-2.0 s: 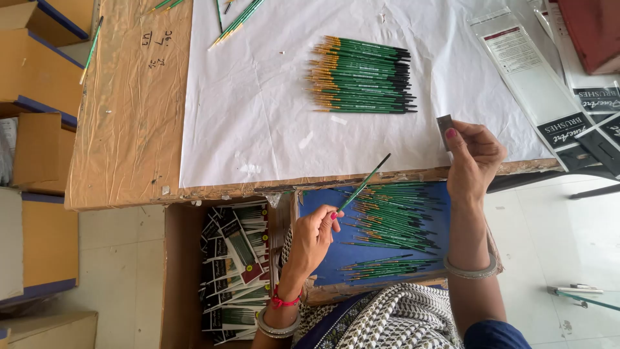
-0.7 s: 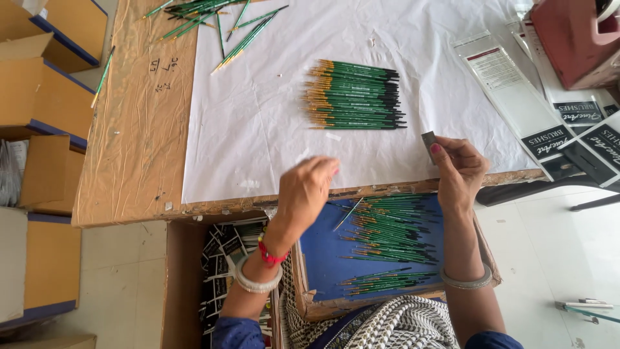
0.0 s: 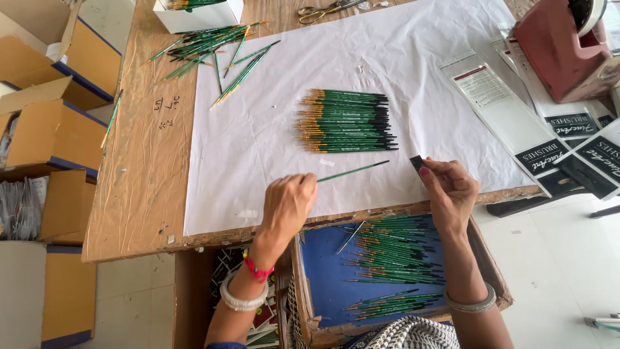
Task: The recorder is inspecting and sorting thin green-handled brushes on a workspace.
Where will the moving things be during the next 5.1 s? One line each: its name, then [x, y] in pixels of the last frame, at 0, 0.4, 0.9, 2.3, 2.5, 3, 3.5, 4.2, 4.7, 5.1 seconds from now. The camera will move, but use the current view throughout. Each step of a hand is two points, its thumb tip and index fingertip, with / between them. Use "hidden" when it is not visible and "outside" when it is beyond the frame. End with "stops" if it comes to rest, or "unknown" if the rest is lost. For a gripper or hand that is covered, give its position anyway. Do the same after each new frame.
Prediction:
small dark flat blade: [418, 164] [419, 165] [332, 214] [325, 218] [329, 207] [412, 160] [415, 162] [419, 159] stops
thin green paintbrush: [347, 173] [341, 213] [333, 214] [334, 214] [335, 214] hidden hidden hidden hidden hidden
thin green paintbrush: hidden hidden hidden hidden hidden hidden [356, 163] [364, 178] [344, 217] [344, 216]
left hand: [313, 183]/[310, 185] [315, 240]/[311, 235] [325, 246]/[318, 244] [331, 246]/[322, 246] [331, 246]/[323, 245] [331, 218]/[328, 208] [320, 165]/[320, 162] [317, 188]/[317, 187] [318, 248]/[315, 239] [318, 246]/[314, 239]
right hand: [423, 169]/[425, 163] [423, 168]/[426, 163] [339, 217]/[335, 210] [334, 219]/[330, 212] [339, 213]/[334, 205] [419, 166]/[421, 159] [422, 168]/[423, 160] [426, 165]/[427, 157] stops

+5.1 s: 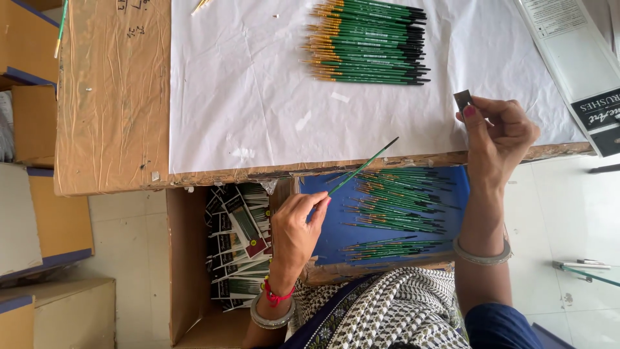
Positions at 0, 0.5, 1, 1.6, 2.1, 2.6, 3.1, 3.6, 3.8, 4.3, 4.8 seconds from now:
small dark flat blade: [463, 101] [444, 113] [338, 182] [340, 177] [333, 185] [335, 175] [340, 170] [332, 177] [339, 168] [335, 174] hidden
thin green paintbrush: [360, 168] [357, 165] [353, 162] [351, 164] [351, 163] [351, 163] [348, 165] [349, 163] [347, 164] [350, 163] [387, 171]
left hand: [328, 200]/[323, 191] [332, 203]/[326, 196] [336, 204]/[329, 203] [335, 205]/[332, 202] [336, 206]/[332, 204] [337, 206]/[330, 204] [336, 206]/[328, 204] [335, 205]/[329, 202] [334, 204]/[328, 202] [334, 204]/[330, 202] [355, 218]/[346, 216]
right hand: [468, 105]/[471, 100] [450, 121]/[454, 120] [349, 187]/[346, 180] [349, 180]/[348, 173] [345, 188]/[343, 182] [345, 183]/[342, 176] [348, 174]/[347, 165] [340, 184]/[340, 177] [348, 173]/[347, 164] [345, 182]/[342, 173] [336, 172]/[331, 171]

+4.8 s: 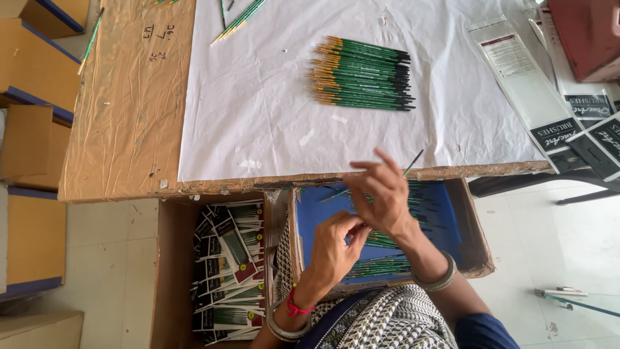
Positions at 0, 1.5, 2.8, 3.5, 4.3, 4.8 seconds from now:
small dark flat blade: hidden [445, 126] [424, 132] [344, 180] [348, 186] [349, 186]
thin green paintbrush: hidden [375, 117] [358, 166] [349, 165] stops
left hand: [365, 226]/[357, 224] [333, 111]/[334, 112] [339, 202]/[341, 201] [336, 201]/[344, 206] stops
right hand: [350, 182]/[347, 180] [451, 133]/[454, 128] [430, 139]/[433, 134] [352, 184]/[350, 179] [349, 195]/[345, 191] [350, 193]/[347, 189]

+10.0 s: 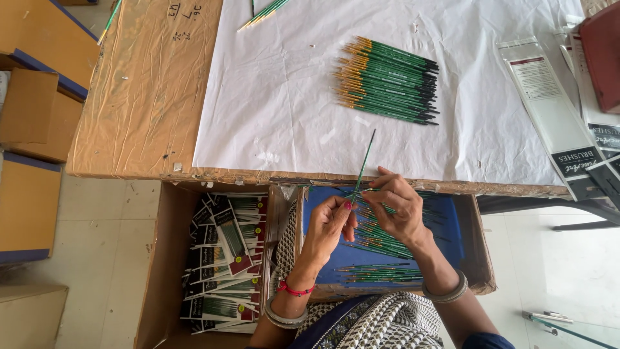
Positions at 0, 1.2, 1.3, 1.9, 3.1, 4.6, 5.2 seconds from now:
small dark flat blade: [367, 191] [367, 193] [367, 194] hidden [485, 134] [368, 179] [369, 177]
thin green paintbrush: [362, 168] [364, 170] [364, 170] [418, 193] hidden hidden hidden
thin green paintbrush: hidden hidden hidden hidden [390, 131] [380, 168] [381, 168]
left hand: [349, 204]/[355, 210] [350, 206]/[354, 209] [351, 206]/[354, 209] [394, 236]/[395, 238] [351, 129]/[350, 129] [368, 210]/[367, 205] [368, 210]/[367, 204]
right hand: [364, 198]/[364, 195] [364, 201]/[364, 197] [366, 204]/[365, 199] [381, 199]/[382, 197] [491, 137]/[493, 133] [378, 183]/[374, 177] [379, 182]/[376, 175]

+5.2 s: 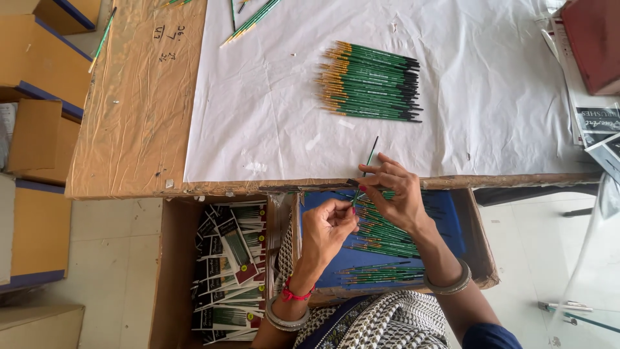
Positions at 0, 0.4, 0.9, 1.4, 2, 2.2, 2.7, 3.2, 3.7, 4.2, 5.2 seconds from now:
small dark flat blade: [354, 182] [360, 176] [374, 170] [367, 178] [456, 121] [462, 128] [425, 144] [422, 147] [393, 168] [357, 181] [436, 134]
thin green paintbrush: [365, 172] [365, 171] [363, 173] [382, 180] hidden hidden hidden hidden hidden hidden hidden
thin green paintbrush: hidden hidden hidden hidden hidden hidden [385, 121] [379, 126] [372, 169] [367, 169] [370, 177]
left hand: [356, 215]/[355, 208] [355, 215]/[353, 208] [350, 213]/[351, 206] [359, 221]/[357, 213] [362, 223]/[364, 211] [362, 184]/[368, 173] [344, 122]/[341, 127] [351, 129]/[349, 128] [350, 206]/[355, 203] [346, 206]/[351, 203] [344, 210]/[346, 201]
right hand: [364, 186]/[360, 180] [368, 181]/[366, 174] [383, 172]/[384, 171] [374, 180]/[375, 180] [462, 126]/[465, 122] [469, 132]/[471, 123] [441, 146]/[440, 138] [425, 159]/[422, 152] [406, 169]/[406, 166] [365, 189]/[364, 179] [440, 138]/[441, 133]

